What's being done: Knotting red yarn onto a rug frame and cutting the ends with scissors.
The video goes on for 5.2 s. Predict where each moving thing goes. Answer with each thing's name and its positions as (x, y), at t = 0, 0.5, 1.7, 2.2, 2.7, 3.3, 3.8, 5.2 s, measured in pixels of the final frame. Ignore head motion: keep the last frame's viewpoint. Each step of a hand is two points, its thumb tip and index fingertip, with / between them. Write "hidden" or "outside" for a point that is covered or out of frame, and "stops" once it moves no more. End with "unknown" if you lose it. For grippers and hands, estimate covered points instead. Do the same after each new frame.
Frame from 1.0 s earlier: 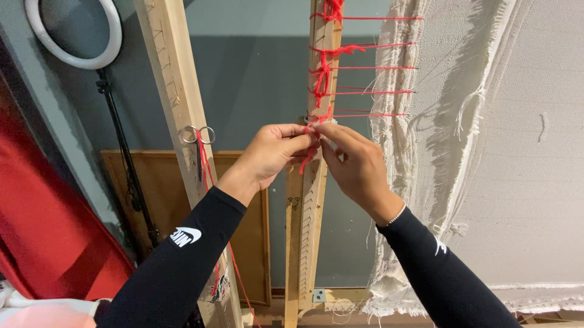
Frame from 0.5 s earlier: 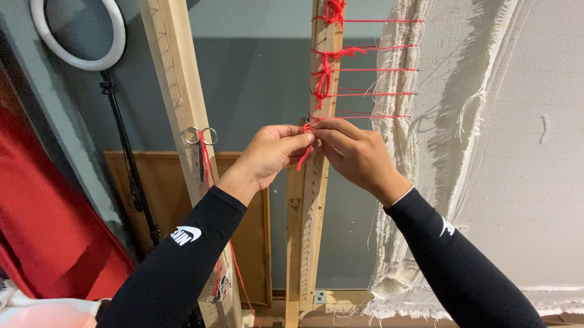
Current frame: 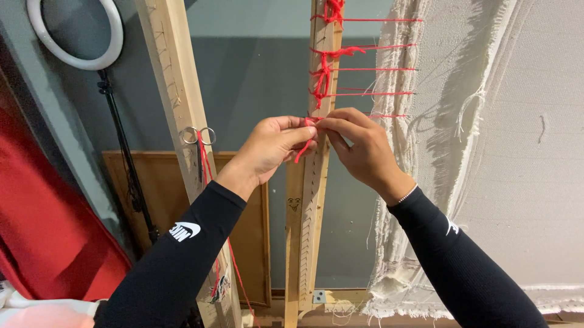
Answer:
red yarn strand: (310, 126) (319, 121) (334, 145) (345, 136) (343, 124) (339, 87) (335, 97) (308, 110)
left hand: (311, 129)/(314, 128) (297, 135)/(302, 133) (329, 145)/(332, 138) (342, 135)/(345, 127) (332, 130)/(328, 112) (335, 96)/(329, 90) (324, 95)/(325, 91) (296, 109)/(303, 89)
right hand: (325, 134)/(320, 123) (362, 124)/(360, 120) (350, 149)/(344, 144) (357, 145)/(349, 141) (372, 131)/(371, 122) (354, 78)/(356, 72) (349, 103)/(344, 94) (302, 118)/(307, 117)

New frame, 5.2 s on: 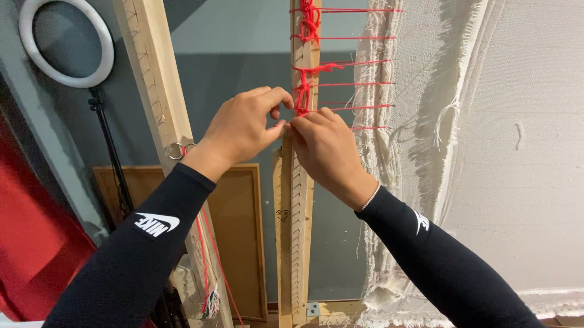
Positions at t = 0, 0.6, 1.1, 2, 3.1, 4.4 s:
red yarn strand: (294, 124) (299, 127) (295, 120) (311, 132) stops
left hand: (283, 124)/(288, 105) (292, 129)/(300, 121) (285, 118)/(289, 114) (267, 119)/(271, 121) (282, 128)/(282, 135) (195, 118)/(260, 117)
right hand: (289, 131)/(294, 130) (307, 127)/(309, 124) (317, 113)/(319, 108) (322, 130)/(323, 120) (310, 140)/(314, 130) (323, 143)/(324, 126)

